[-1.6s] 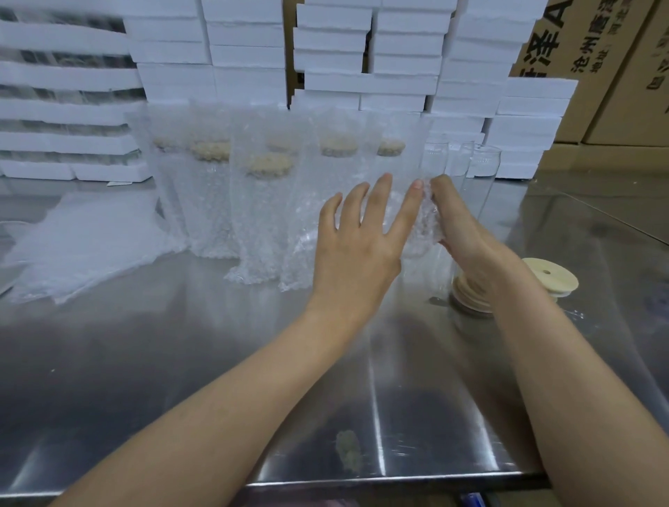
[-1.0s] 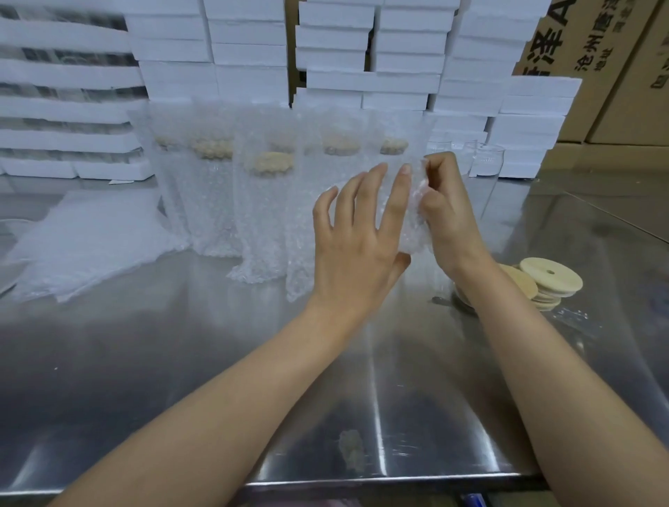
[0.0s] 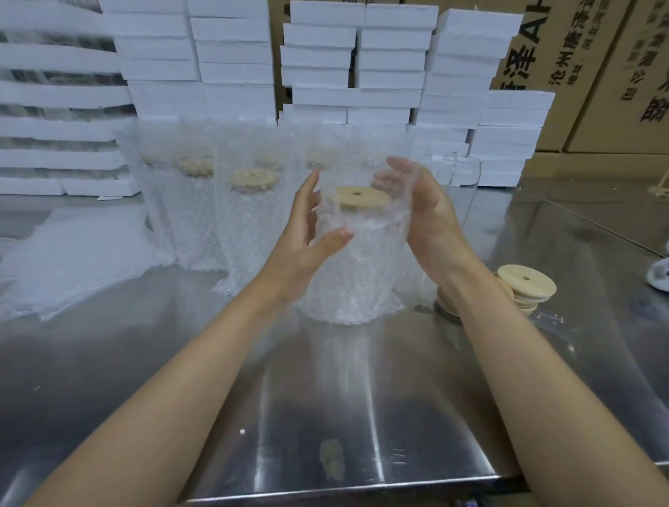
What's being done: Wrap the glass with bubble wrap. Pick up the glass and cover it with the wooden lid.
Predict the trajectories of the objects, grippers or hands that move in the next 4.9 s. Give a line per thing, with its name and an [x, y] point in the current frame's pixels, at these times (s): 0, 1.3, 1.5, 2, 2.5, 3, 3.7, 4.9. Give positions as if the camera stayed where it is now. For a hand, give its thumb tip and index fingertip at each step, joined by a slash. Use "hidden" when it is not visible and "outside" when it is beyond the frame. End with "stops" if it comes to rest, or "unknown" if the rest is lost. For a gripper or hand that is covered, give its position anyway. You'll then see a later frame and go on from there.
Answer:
bubble-wrapped glass with wooden lid: [355, 246] [372, 234] [375, 235] [350, 223] [319, 212] stops
clear drinking glass: [460, 190] [460, 190] [460, 190] [460, 190] [460, 190] [460, 190] [449, 199] [370, 252]
left hand: [354, 225]/[325, 177] [317, 258]/[325, 265] [358, 229]/[340, 211] [361, 255]/[301, 185] [346, 260]/[359, 218] [350, 260]/[351, 207] [342, 272]/[351, 236] [372, 249]/[353, 238]
right hand: [391, 172]/[381, 167] [361, 233]/[367, 190] [373, 225]/[373, 194] [354, 216]/[374, 227] [348, 271]/[341, 277] [368, 250]/[353, 250] [447, 183]/[467, 162] [388, 205]/[375, 190]

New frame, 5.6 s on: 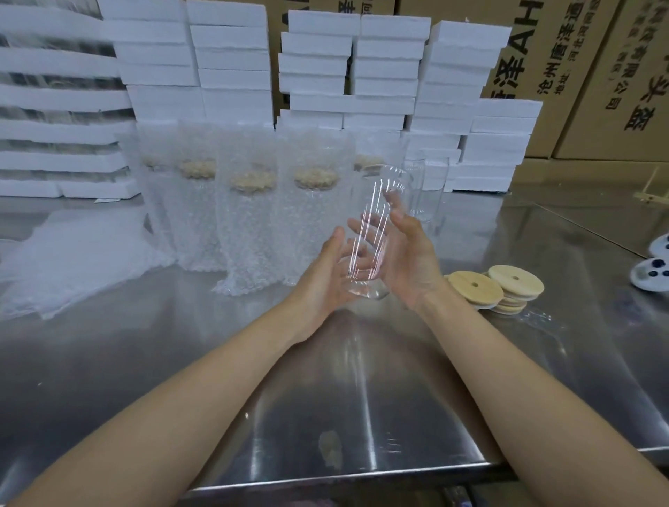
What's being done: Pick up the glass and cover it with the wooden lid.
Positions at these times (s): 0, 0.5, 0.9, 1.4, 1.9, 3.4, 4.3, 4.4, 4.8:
clear drinking glass: [376, 232] [383, 229] [378, 232] [383, 223] [367, 227] [403, 220] [361, 244] [363, 244] [364, 250]
round wooden lid: [475, 287] [475, 287] [475, 287] [475, 287] [475, 287] [475, 287] [451, 258] [448, 255] [438, 241]
left hand: [347, 225]/[374, 248] [385, 271]/[341, 237] [327, 227]/[377, 270] [332, 224]/[360, 257] [325, 235]/[361, 255] [391, 277]/[349, 206] [386, 273]/[330, 218] [387, 273]/[330, 220] [387, 278]/[333, 221]
right hand: [381, 214]/[371, 194] [376, 215]/[391, 197] [395, 216]/[373, 207] [383, 214]/[392, 195] [337, 264]/[383, 190] [383, 205]/[410, 194] [444, 292]/[441, 278] [443, 281]/[443, 276] [438, 213]/[423, 219]

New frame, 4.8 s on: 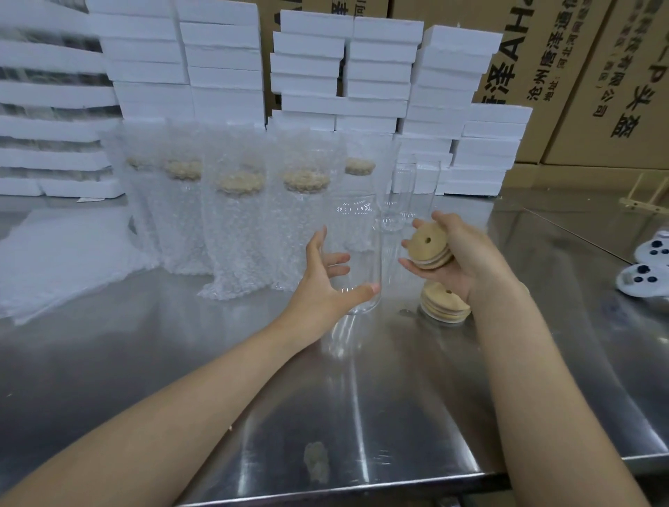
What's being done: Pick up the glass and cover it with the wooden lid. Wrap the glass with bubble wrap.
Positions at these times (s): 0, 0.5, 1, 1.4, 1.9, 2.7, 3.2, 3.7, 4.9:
clear drinking glass: [353, 253] [357, 254] [376, 259] [371, 261] [371, 251] [365, 248] [374, 242] [380, 244] [433, 214]
round wooden lid: [429, 245] [415, 237] [394, 196] [378, 202] [372, 196] [366, 195] [376, 190] [383, 191] [484, 169]
bubble wrap bag: [65, 257] [65, 257] [65, 257] [65, 257] [65, 257] [45, 248] [266, 254] [325, 278] [303, 276]
left hand: [378, 282]/[323, 223] [382, 287]/[330, 225] [388, 300]/[346, 227] [393, 306]/[354, 231] [375, 294]/[349, 238] [89, 253]/[98, 246] [367, 285]/[369, 284] [292, 196]/[291, 178] [347, 304]/[342, 321]
right hand: [429, 215]/[414, 222] [417, 214]/[407, 225] [402, 210]/[393, 182] [372, 226]/[368, 189] [365, 211]/[363, 194] [358, 232]/[383, 180] [354, 234]/[388, 182] [357, 232]/[386, 187] [449, 183]/[498, 173]

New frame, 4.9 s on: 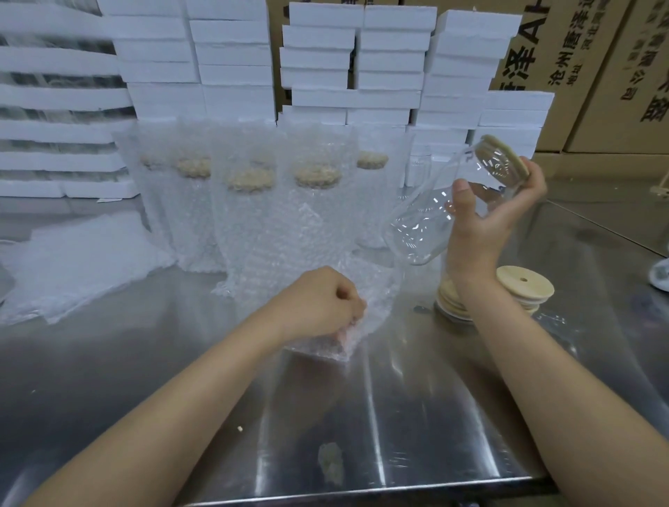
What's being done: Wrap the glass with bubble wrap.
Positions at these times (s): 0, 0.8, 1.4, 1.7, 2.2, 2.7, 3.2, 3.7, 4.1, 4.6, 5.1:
clear drinking glass: [447, 208] [436, 214] [414, 228] [423, 224] [420, 211] [423, 210] [335, 252] [333, 248] [324, 254] [321, 250] [339, 257]
round wooden lid: [503, 160] [476, 172] [455, 182] [459, 174] [464, 181] [477, 193] [415, 194] [342, 195] [333, 197] [327, 190] [329, 200]
bubble wrap bag: [314, 274] [292, 278] [293, 276] [287, 270] [305, 267] [344, 246] [313, 256] [332, 253] [326, 242] [324, 238] [338, 242]
left hand: [359, 301]/[355, 319] [355, 290]/[345, 273] [357, 276]/[356, 287] [344, 254]/[347, 261] [391, 272]/[382, 208] [370, 279]/[372, 194] [354, 283]/[350, 204] [380, 238]/[292, 140] [330, 223]/[288, 165] [315, 198]/[309, 167] [323, 216]/[316, 187]
right hand: [464, 176]/[517, 164] [452, 176]/[482, 172] [432, 195]/[464, 185] [426, 194]/[468, 175] [426, 187]/[472, 185] [453, 184]/[478, 197] [370, 221]/[368, 217] [372, 209]/[376, 188] [410, 168]/[411, 147] [378, 217]/[396, 221] [387, 201]/[377, 201]

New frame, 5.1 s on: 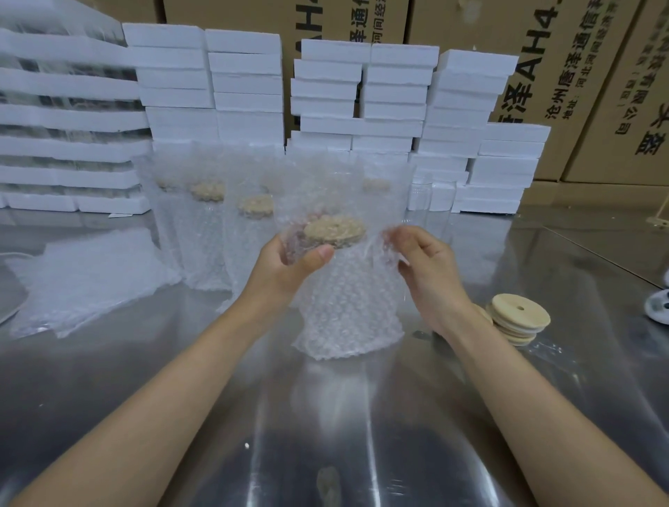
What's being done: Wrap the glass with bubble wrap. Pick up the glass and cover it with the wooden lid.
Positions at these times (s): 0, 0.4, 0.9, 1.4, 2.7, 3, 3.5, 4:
clear drinking glass: [343, 284] [366, 275] [422, 235] [395, 244] [376, 236] stops
round wooden lid: [334, 230] [369, 218] [444, 182] [398, 201] [381, 202] stops
bubble wrap bag: [343, 270] [368, 261] [427, 221] [395, 230] [377, 231] stops
left hand: [329, 245]/[323, 216] [320, 222]/[332, 228] [316, 262]/[329, 265] [335, 292]/[347, 297] [371, 315]/[384, 299] [375, 297]/[392, 255] [358, 307]/[365, 260] [357, 295]/[371, 257]
right hand: [390, 232]/[380, 231] [367, 275]/[366, 242] [423, 227]/[428, 205] [367, 237]/[425, 212] [387, 228]/[390, 212] [416, 237]/[396, 225] [423, 204]/[437, 175] [428, 186]/[452, 183]

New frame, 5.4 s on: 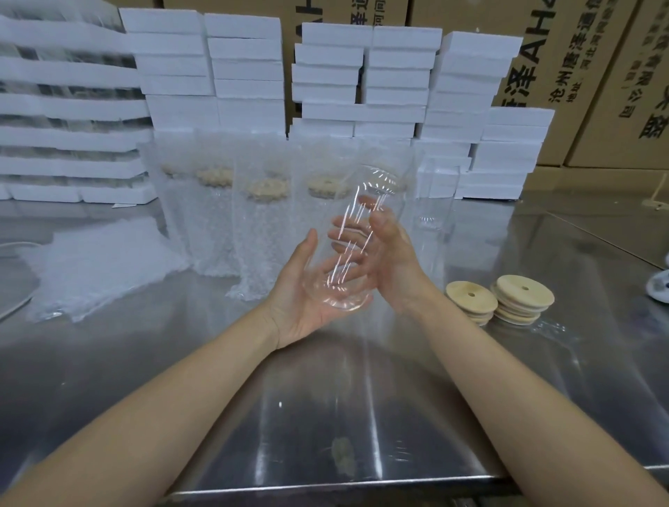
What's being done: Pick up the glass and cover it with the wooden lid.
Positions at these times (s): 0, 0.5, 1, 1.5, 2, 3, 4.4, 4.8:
clear drinking glass: [358, 238] [365, 224] [360, 226] [349, 259] [379, 227] [383, 243] [348, 247] [370, 263]
round wooden lid: [471, 297] [471, 297] [471, 297] [471, 297] [471, 297] [471, 297] [416, 222] [385, 201]
left hand: [322, 227]/[369, 255] [331, 239]/[348, 244] [301, 226]/[359, 264] [305, 233]/[349, 259] [328, 231]/[354, 262] [365, 263]/[373, 254] [367, 289]/[330, 241] [386, 307]/[357, 244]
right hand: [358, 216]/[352, 200] [367, 205]/[363, 189] [349, 231]/[371, 192] [324, 287]/[350, 219] [381, 207]/[415, 168] [398, 201]/[380, 191] [428, 193]/[407, 210] [381, 211]/[373, 186]

